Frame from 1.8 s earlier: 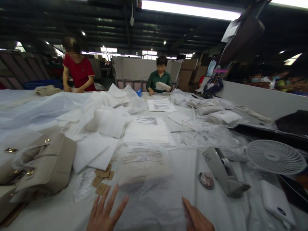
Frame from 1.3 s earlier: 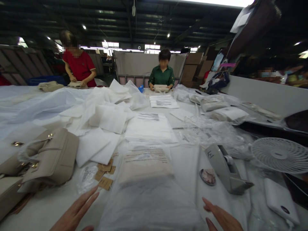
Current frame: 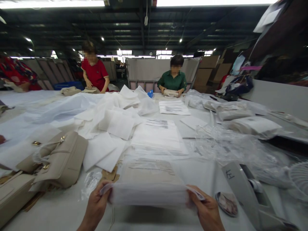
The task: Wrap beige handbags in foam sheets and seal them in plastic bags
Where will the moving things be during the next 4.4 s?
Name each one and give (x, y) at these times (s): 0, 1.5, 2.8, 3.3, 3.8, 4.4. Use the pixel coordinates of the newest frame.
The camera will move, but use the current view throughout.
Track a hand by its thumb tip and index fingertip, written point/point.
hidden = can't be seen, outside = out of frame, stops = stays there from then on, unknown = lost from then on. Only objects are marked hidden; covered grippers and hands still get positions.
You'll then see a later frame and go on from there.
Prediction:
handbag wrapped in clear plastic bag: (149, 182) (153, 187) hidden hidden hidden (150, 186)
left hand: (111, 184)/(111, 187) (150, 218)/(157, 193) unknown
right hand: (190, 190)/(185, 188) (187, 191)/(193, 210) (289, 214)/(283, 222) unknown

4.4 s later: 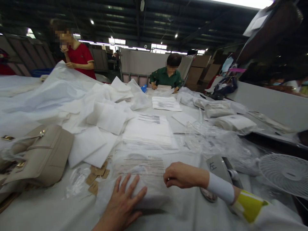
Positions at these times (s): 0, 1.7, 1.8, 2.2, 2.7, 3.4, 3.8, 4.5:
right hand: (169, 184)/(167, 188) (259, 201)/(254, 201) (270, 207)/(264, 207) (258, 224)/(259, 230) (181, 179)/(181, 180) (121, 177)/(123, 175) (121, 172)/(124, 164) (108, 158)/(116, 166)

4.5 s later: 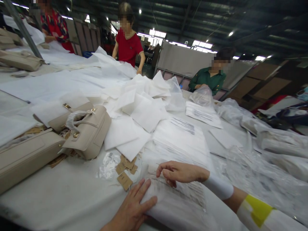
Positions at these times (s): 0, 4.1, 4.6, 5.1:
beige handbag with gold clasps: (89, 132) (91, 130) (170, 185) outside
left hand: (139, 209)/(156, 198) (82, 102)/(79, 104) (190, 218)/(192, 213) outside/(193, 213)

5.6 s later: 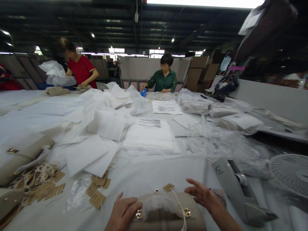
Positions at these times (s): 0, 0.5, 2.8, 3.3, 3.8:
beige handbag with gold clasps: (166, 213) (166, 209) (152, 187) stops
white foam sheet: (86, 153) (86, 153) (84, 149) (77, 129) (146, 166)
left hand: (137, 223)/(140, 201) (138, 217)/(139, 197) (93, 157)/(87, 147) (67, 155)/(69, 153) (131, 168)/(132, 170)
right hand: (194, 192)/(180, 187) (168, 178)/(169, 165) unknown

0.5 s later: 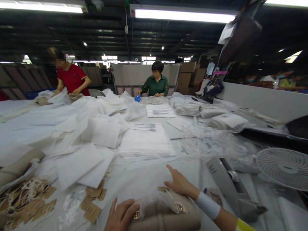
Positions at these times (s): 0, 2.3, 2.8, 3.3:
beige handbag with gold clasps: (163, 214) (147, 193) stops
white foam sheet: (78, 165) (77, 160) (69, 139) (142, 171)
left hand: (136, 228)/(136, 205) (87, 167)/(80, 157) (58, 168)/(60, 165) (126, 176)/(128, 177)

